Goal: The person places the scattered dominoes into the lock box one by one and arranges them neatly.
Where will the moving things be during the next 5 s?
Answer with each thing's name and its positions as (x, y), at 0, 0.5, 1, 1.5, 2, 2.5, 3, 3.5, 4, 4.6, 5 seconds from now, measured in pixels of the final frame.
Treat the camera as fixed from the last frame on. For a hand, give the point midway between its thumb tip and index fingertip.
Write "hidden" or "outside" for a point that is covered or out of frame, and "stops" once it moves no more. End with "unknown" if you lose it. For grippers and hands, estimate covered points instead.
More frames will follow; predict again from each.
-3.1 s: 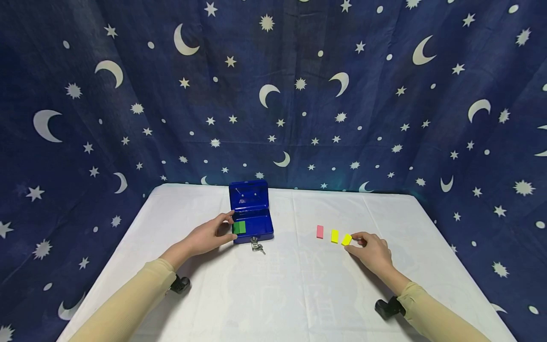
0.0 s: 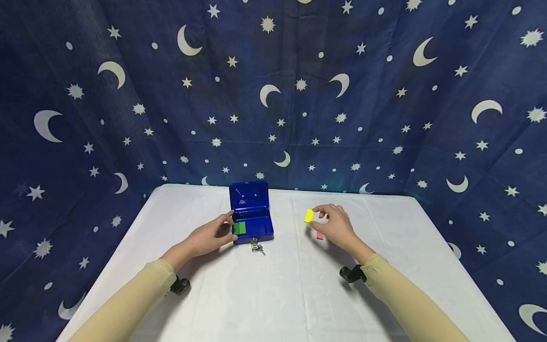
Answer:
yellow domino: (309, 216) (295, 214) (283, 214) (274, 214) (267, 214) (263, 214) (260, 215) (257, 218) (253, 219) (249, 223) (249, 224)
right hand: (313, 218) (300, 217) (287, 216) (277, 216) (271, 215) (267, 216) (264, 217) (260, 219) (256, 221) (253, 224) (252, 225)

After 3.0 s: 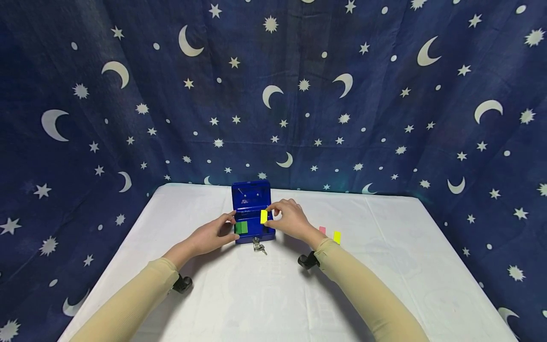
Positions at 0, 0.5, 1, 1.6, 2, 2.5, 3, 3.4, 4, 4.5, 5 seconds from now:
yellow domino: (263, 217) (260, 219) (256, 221) (252, 225) stops
right hand: (267, 218) (263, 220) (259, 223) (256, 226) (255, 227) (255, 228) (254, 228) (254, 228) (253, 228) (253, 225) (255, 222)

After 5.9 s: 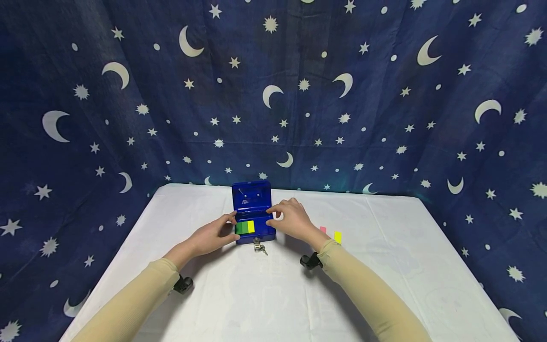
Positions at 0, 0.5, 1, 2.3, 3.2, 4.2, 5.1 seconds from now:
right hand: (268, 218) (277, 218) (291, 219) (334, 232) (341, 238) stops

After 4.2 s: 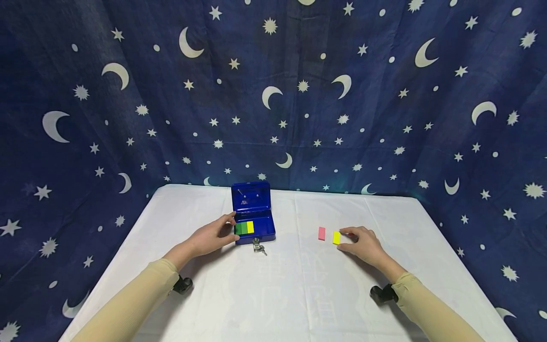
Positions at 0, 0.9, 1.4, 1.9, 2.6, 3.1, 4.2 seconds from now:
yellow domino: (337, 237) (337, 237) (337, 237) (337, 238) (336, 237) (336, 238) (329, 222)
right hand: (342, 240) (343, 240) (342, 241) (342, 241) (342, 241) (342, 241) (334, 225)

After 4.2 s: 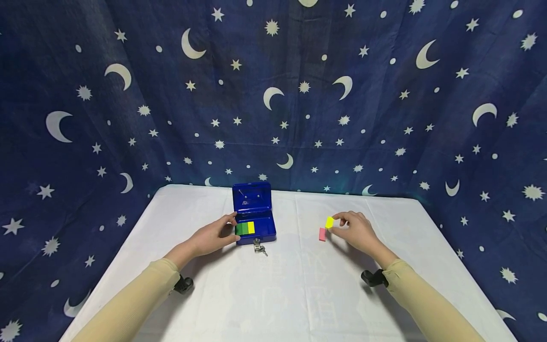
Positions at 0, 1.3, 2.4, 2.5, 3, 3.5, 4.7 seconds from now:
yellow domino: (330, 222) (294, 214) (268, 217) (266, 218) (260, 220) (258, 224) (257, 227)
right hand: (334, 225) (296, 215) (272, 219) (269, 220) (263, 223) (261, 225) (260, 228)

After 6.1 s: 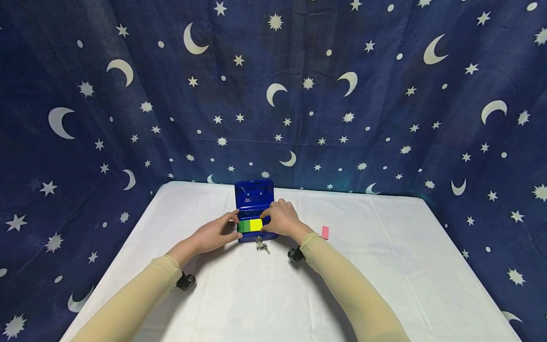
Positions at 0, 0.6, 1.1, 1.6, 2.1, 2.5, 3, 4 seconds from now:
right hand: (262, 225) (263, 221) (266, 219) (273, 218) (283, 217) (293, 219) (307, 223) (328, 235)

